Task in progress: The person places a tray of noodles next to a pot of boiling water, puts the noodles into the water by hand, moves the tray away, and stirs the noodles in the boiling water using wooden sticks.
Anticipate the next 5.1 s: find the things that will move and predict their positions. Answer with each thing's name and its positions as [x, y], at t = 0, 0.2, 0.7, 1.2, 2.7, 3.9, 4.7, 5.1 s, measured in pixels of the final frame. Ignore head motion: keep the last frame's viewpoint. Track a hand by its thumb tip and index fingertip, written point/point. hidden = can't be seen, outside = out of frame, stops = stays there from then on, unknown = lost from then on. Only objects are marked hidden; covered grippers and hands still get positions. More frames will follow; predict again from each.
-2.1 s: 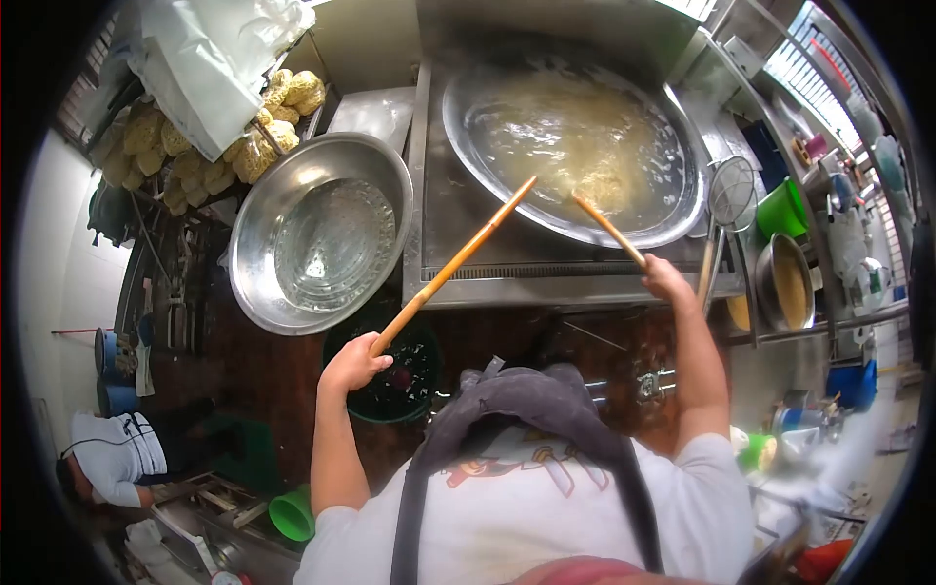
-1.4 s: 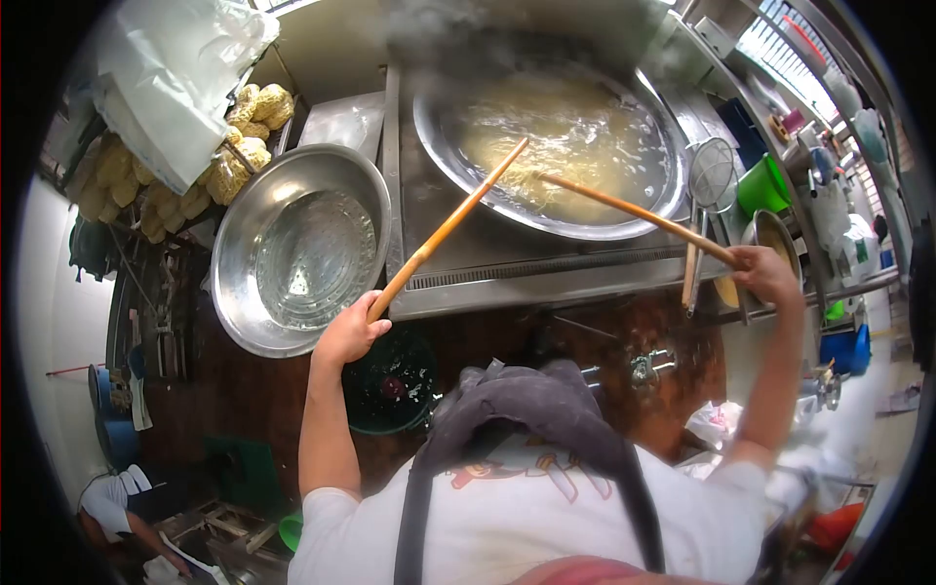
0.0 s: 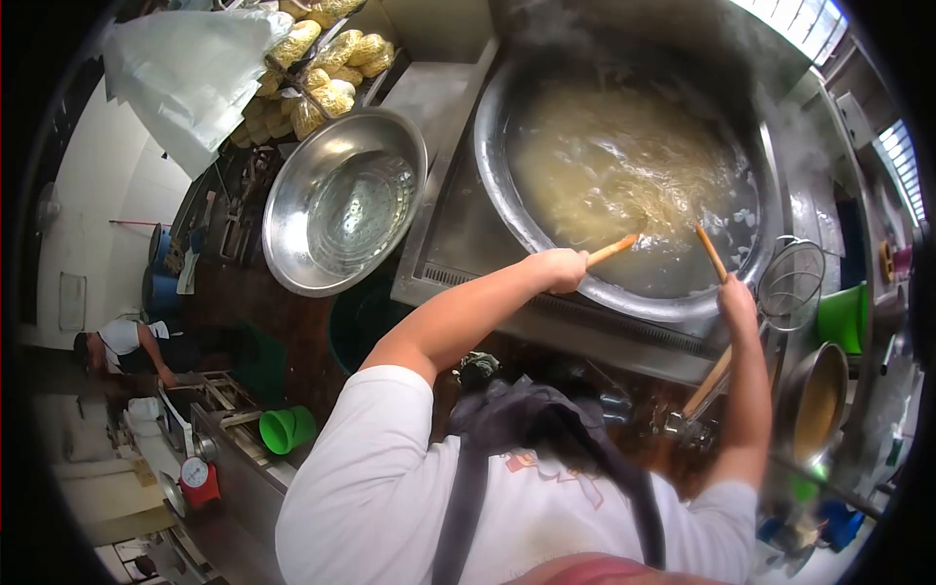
long wooden stick: [592, 260] [567, 283] [471, 282] [408, 259] [403, 269] [575, 256] [608, 272] [544, 300]
long wooden stick: [717, 262] [719, 295] [705, 336] [605, 296] [576, 281] [702, 289] [730, 278] [735, 313]
yellow noodles: [626, 173] [618, 185] [592, 205] [595, 196] [580, 201] [592, 169] [640, 178] [621, 206]
left hand: [567, 279]/[575, 265] [536, 307]/[544, 291] [391, 331]/[397, 312] [343, 343]/[345, 333] [348, 347]/[350, 330] [564, 267]/[561, 262] [586, 300]/[589, 280] [494, 337]/[507, 307]
right hand: [727, 286]/[728, 284] [734, 329]/[737, 327] [710, 433]/[721, 428] [617, 354]/[625, 347] [593, 359]/[607, 345] [706, 319]/[714, 317] [743, 316]/[746, 316] [745, 400]/[753, 395]

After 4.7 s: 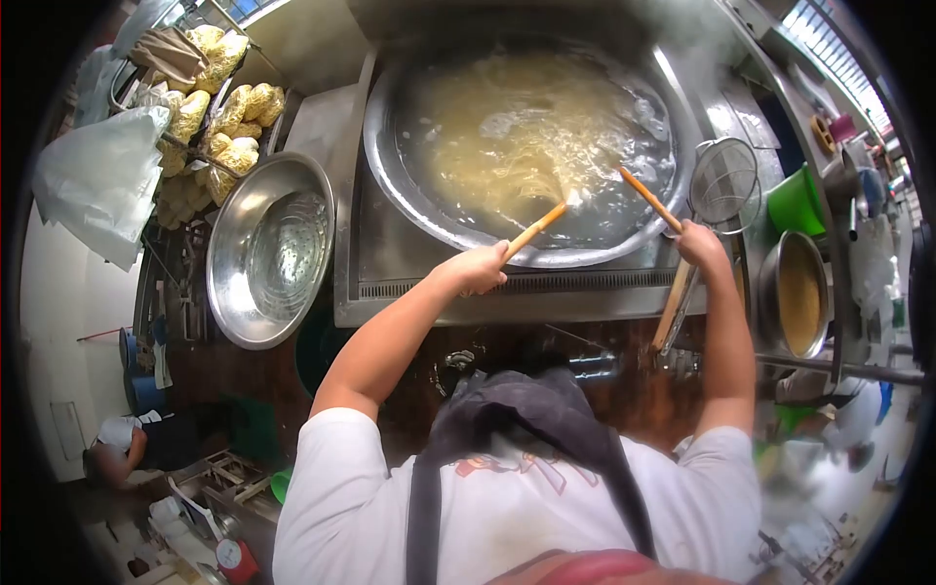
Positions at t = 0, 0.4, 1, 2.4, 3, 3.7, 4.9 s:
long wooden stick: [519, 243] [461, 292] [337, 311] [380, 250] [412, 198] [498, 139] [357, 280]
long wooden stick: [657, 205] [667, 239] [518, 264] [530, 214] [697, 202] [592, 131] [618, 248]
yellow noodles: [524, 139] [502, 174] [492, 175] [477, 164] [483, 142] [509, 139] [459, 146]
left hand: [504, 278]/[503, 257] [425, 342]/[429, 310] [305, 406]/[303, 400] [355, 360]/[351, 345] [383, 249]/[380, 235] [485, 157]/[483, 152] [310, 361]/[315, 334]
right hand: [684, 238]/[687, 237] [710, 324]/[717, 316] [545, 314]/[554, 305] [566, 259]/[574, 250] [751, 266]/[763, 258] [609, 149]/[613, 153] [672, 335]/[684, 322]

